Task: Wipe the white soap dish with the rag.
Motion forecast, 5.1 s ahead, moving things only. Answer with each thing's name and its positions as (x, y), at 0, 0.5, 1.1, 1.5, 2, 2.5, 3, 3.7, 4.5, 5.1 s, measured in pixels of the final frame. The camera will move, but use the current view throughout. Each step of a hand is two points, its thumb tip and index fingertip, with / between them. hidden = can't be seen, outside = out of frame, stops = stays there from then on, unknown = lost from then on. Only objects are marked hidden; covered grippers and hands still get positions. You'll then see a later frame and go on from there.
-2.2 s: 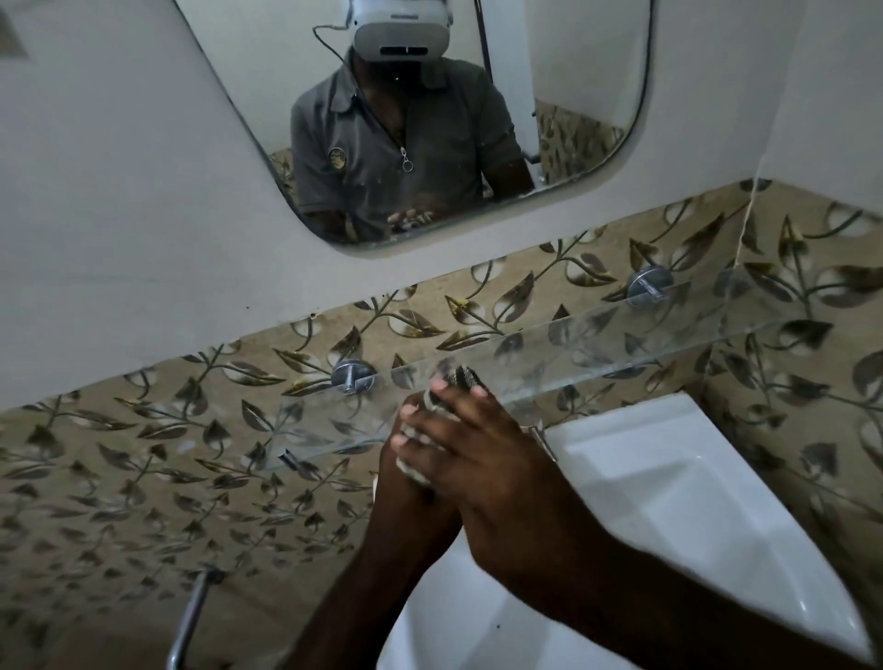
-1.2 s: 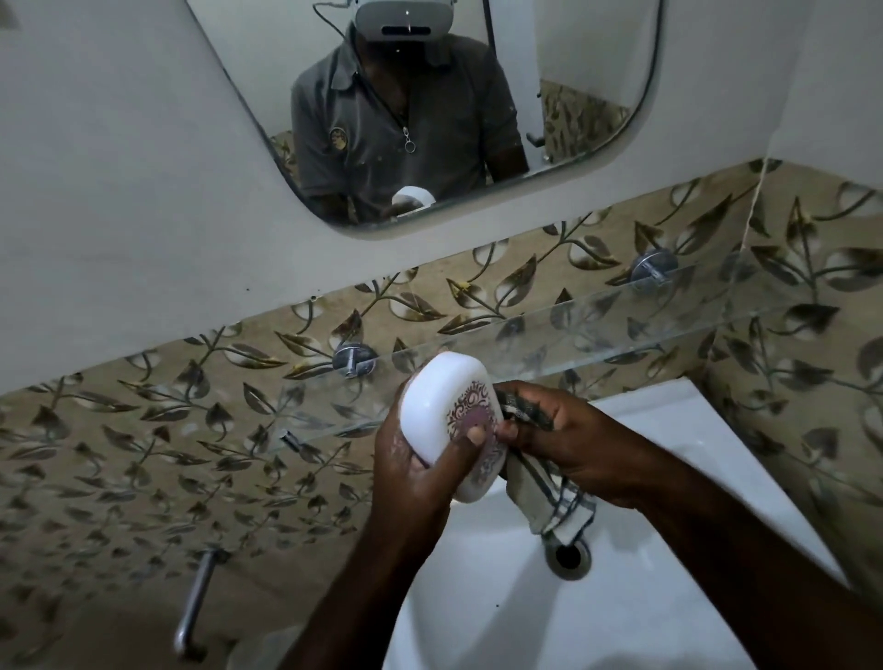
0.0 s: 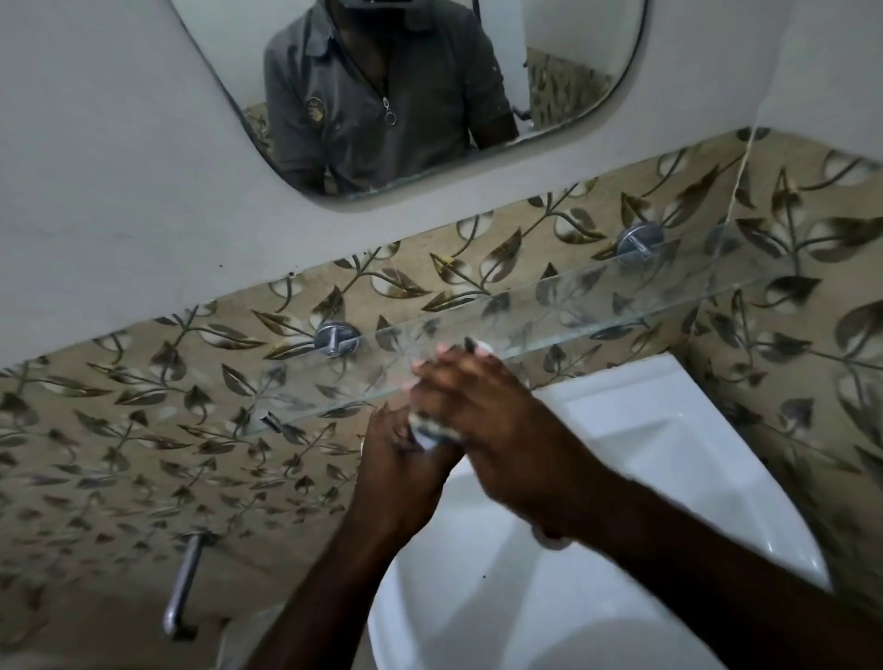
white soap dish with pink pattern: (441, 409) (451, 399) (463, 377) (472, 370) (457, 399) (457, 433) (466, 439) (457, 444) (449, 433) (432, 423)
checkered rag: (439, 423) (465, 372) (437, 374) (452, 364) (541, 455) (558, 424) (490, 409) (476, 421) (524, 492) (508, 489)
left hand: (460, 428)/(464, 436) (458, 430)/(445, 438) (450, 446)/(463, 414) (455, 423)/(476, 406) (477, 453)/(469, 406) (469, 466)/(453, 474) (467, 469)/(455, 467) (464, 473)/(463, 490) (457, 428)/(445, 395) (414, 390)/(423, 366)
right hand: (470, 422)/(413, 384) (500, 388)/(447, 333) (464, 469)/(373, 425) (467, 460)/(383, 399) (500, 402)/(490, 356) (535, 392)/(534, 379) (506, 434)/(469, 371) (494, 450)/(448, 377) (477, 426)/(450, 391) (464, 430)/(471, 432)

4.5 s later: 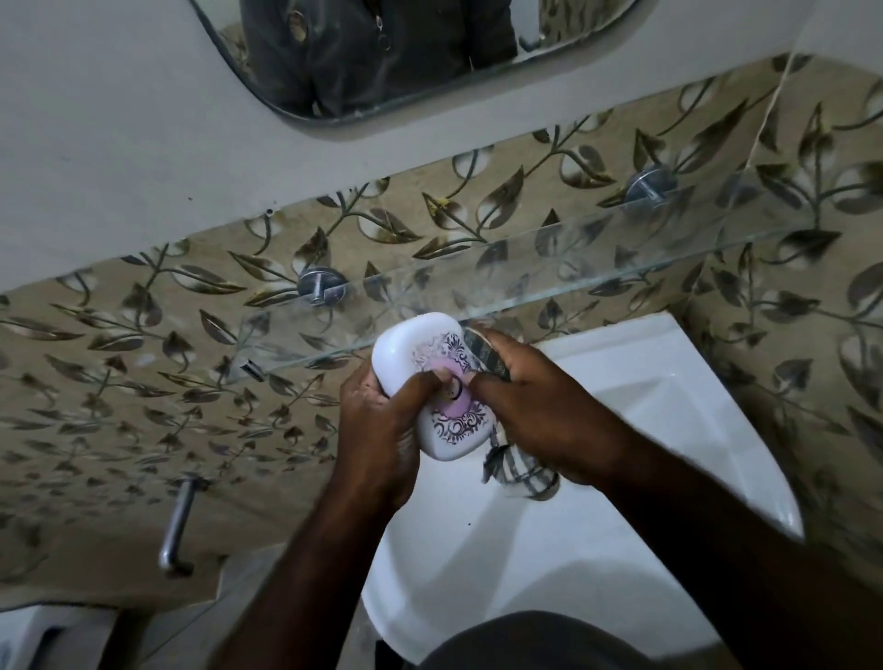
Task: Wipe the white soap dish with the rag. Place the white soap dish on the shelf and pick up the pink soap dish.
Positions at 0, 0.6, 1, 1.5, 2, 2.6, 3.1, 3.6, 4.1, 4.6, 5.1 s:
white soap dish with pink pattern: (437, 384) (421, 374) (443, 384) (439, 403) (433, 393) (403, 375) (403, 378) (407, 407) (407, 418) (497, 246) (527, 245)
checkered rag: (513, 445) (497, 442) (499, 353) (428, 372) (430, 367) (389, 423) (400, 406) (386, 385) (392, 383) (533, 367) (534, 378)
left hand: (445, 379)/(434, 345) (402, 338)/(412, 315) (395, 337)/(453, 327) (397, 348)/(454, 343) (385, 341)/(455, 336) (359, 333)/(429, 332) (358, 332)/(430, 330) (367, 359)/(424, 353) (370, 368)/(426, 361) (525, 257)/(460, 198) (553, 235)/(514, 180)
right hand: (467, 377)/(440, 341) (454, 382)/(461, 384) (458, 325)/(463, 317) (450, 392)/(410, 340) (480, 399)/(420, 342) (431, 441)/(380, 390) (433, 423)/(384, 375) (422, 398)/(370, 348) (415, 392)/(376, 346) (552, 321)/(536, 309) (534, 340)/(524, 331)

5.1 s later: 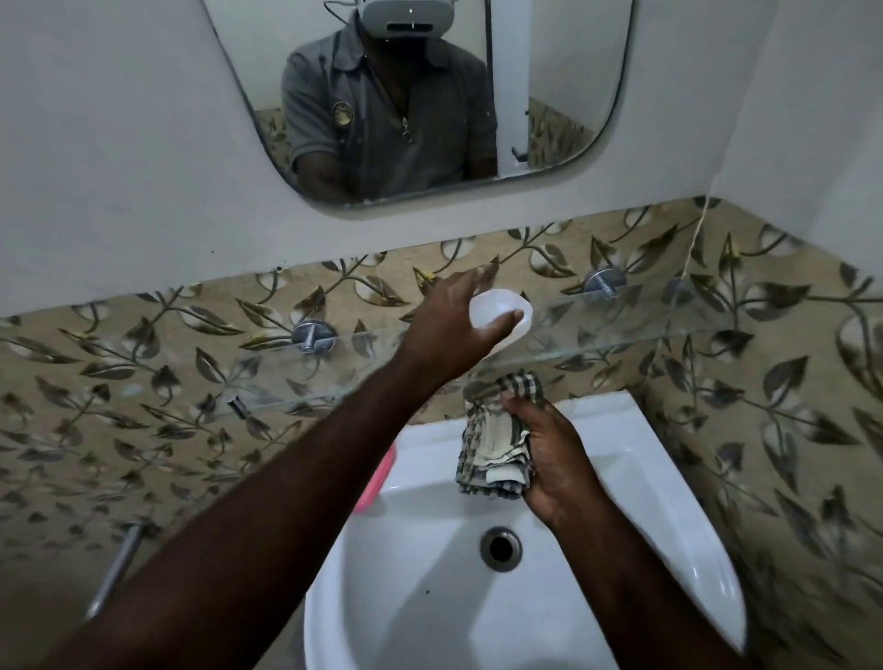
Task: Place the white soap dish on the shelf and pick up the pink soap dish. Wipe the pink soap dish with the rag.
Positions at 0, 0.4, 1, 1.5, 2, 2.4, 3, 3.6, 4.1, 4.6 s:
checkered rag: (497, 437) (453, 491) (417, 527) (418, 542) (408, 553) (401, 547) (420, 511) (363, 491) (351, 498) (343, 499)
pink slotted soap dish: (374, 478) (374, 478) (344, 461) (348, 457) (320, 485) (300, 487) (302, 480) (296, 475) (306, 483) (298, 475)
left hand: (517, 313)/(489, 265) (399, 476)/(401, 482) (380, 506)/(325, 460) (386, 519)/(335, 466) (309, 453)/(356, 460) (325, 454)/(390, 467) (319, 455)/(382, 456) (315, 438)/(381, 441) (333, 445)/(382, 448) (328, 441)/(378, 443)
right hand: (498, 402)/(491, 394) (450, 465)/(444, 451) (416, 503)/(410, 494) (402, 479)/(400, 486) (380, 489)/(384, 510) (367, 474)/(379, 510) (403, 486)/(399, 471) (341, 445)/(356, 439) (326, 452)/(341, 453) (318, 455)/(325, 456)

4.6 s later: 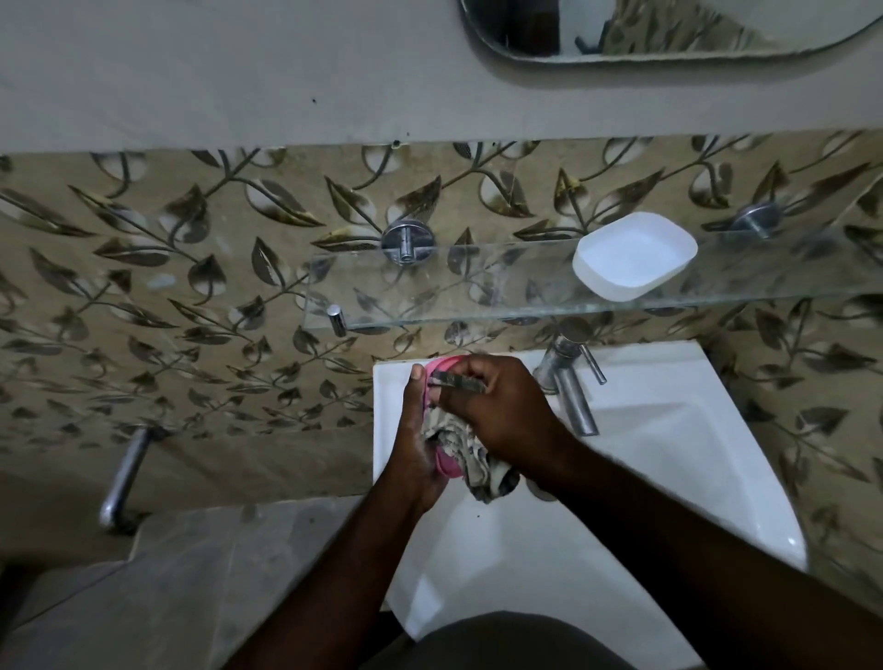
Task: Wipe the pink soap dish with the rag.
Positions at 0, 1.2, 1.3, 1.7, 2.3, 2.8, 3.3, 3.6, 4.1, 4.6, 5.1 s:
checkered rag: (466, 439) (468, 466) (466, 480) (476, 480) (455, 480) (462, 474) (489, 478) (482, 437) (461, 487) (479, 445) (504, 476)
pink slotted soap dish: (446, 416) (442, 399) (436, 398) (435, 401) (439, 404) (440, 403) (450, 403) (451, 396) (438, 387) (446, 393) (454, 406)
left hand: (431, 371)/(480, 377) (421, 365)/(476, 388) (409, 361)/(463, 377) (403, 360)/(465, 373) (405, 367)/(460, 377) (402, 367)/(466, 377) (425, 367)/(474, 380) (431, 360)/(468, 364) (412, 352)/(452, 363) (420, 351)/(458, 368) (435, 368)/(465, 376)
right hand: (435, 389)/(440, 390) (430, 430)/(437, 427) (430, 451)/(435, 447) (440, 448)/(444, 442) (439, 463)/(437, 465) (453, 471)/(448, 467) (458, 433)/(465, 440) (477, 410)/(485, 409) (453, 458)/(441, 459) (470, 430)/(467, 428) (475, 420)/(500, 432)

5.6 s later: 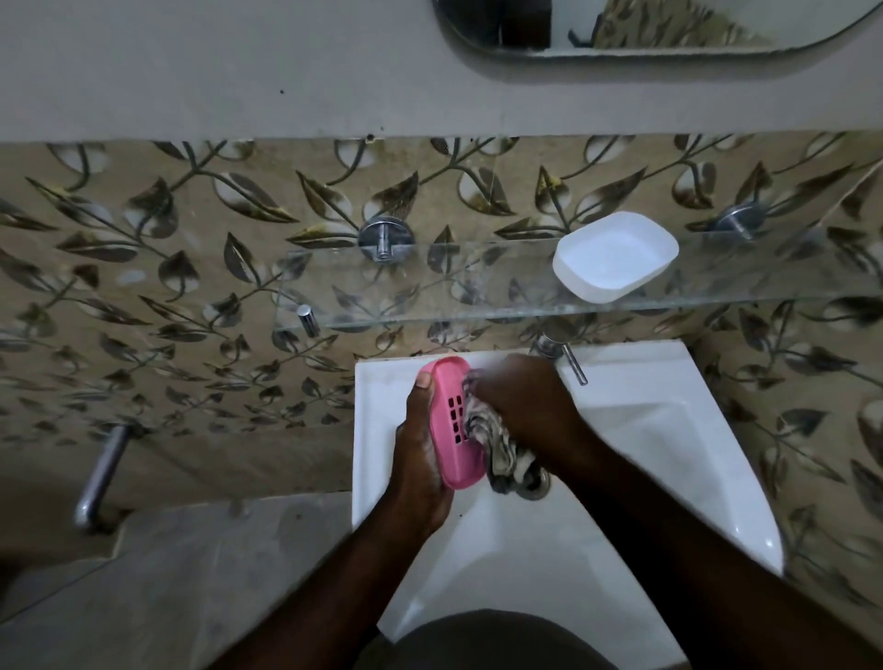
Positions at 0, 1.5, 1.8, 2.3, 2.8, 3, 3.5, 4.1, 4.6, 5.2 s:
checkered rag: (497, 439) (495, 469) (488, 482) (493, 480) (488, 433) (510, 424) (487, 418) (481, 399) (480, 394) (476, 415)
pink slotted soap dish: (455, 421) (454, 416) (452, 399) (463, 399) (467, 420) (477, 420) (459, 419) (455, 396) (464, 416) (461, 434)
left hand: (446, 384)/(471, 389) (431, 374)/(472, 388) (428, 361)/(466, 375) (439, 355)/(480, 372) (463, 365)/(499, 378) (458, 369)/(497, 378) (443, 373)/(475, 379) (435, 345)/(480, 353) (444, 366)/(488, 374) (440, 370)/(485, 380)
right hand: (473, 376)/(494, 391) (469, 414)/(493, 424) (470, 423)/(490, 433) (478, 422)/(500, 436) (471, 381)/(481, 384) (499, 363)/(510, 373) (470, 368)/(481, 374) (464, 350)/(470, 350) (477, 349)/(476, 352) (457, 366)/(468, 372)

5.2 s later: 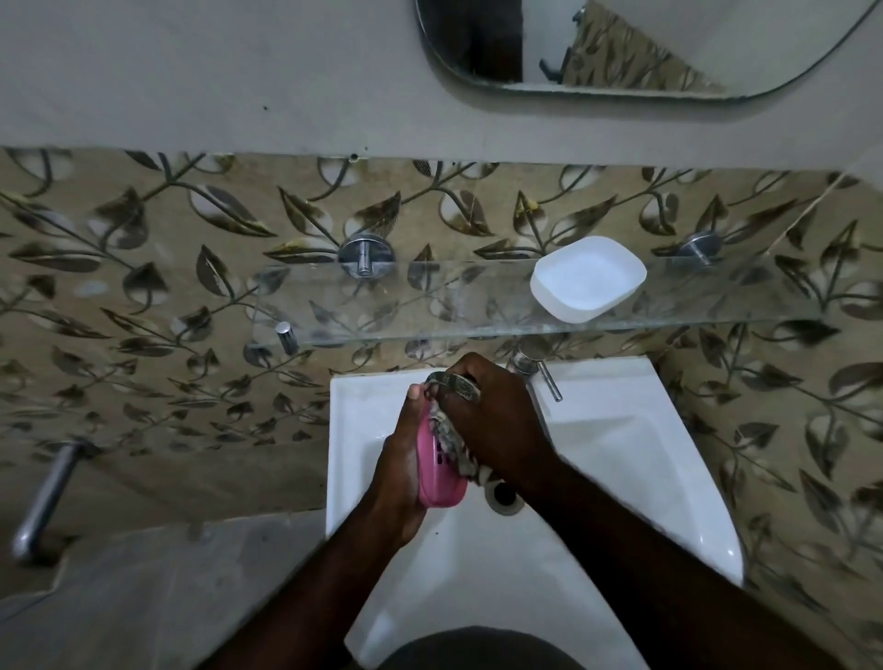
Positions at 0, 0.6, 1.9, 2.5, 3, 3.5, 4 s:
checkered rag: (455, 431) (459, 485) (457, 504) (517, 561) (517, 548) (505, 527) (515, 531)
pink slotted soap dish: (440, 450) (439, 404) (456, 421) (475, 453) (471, 462) (468, 470) (475, 474)
left hand: (420, 387)/(464, 396) (422, 373)/(458, 397) (437, 388)/(484, 412) (458, 407)/(495, 435) unknown
right hand: (437, 382)/(448, 389) (432, 424)/(443, 434) (441, 453)/(446, 452) (483, 497)/(497, 506) (492, 477)/(495, 491) (493, 462)/(493, 475) (487, 461)/(499, 471)

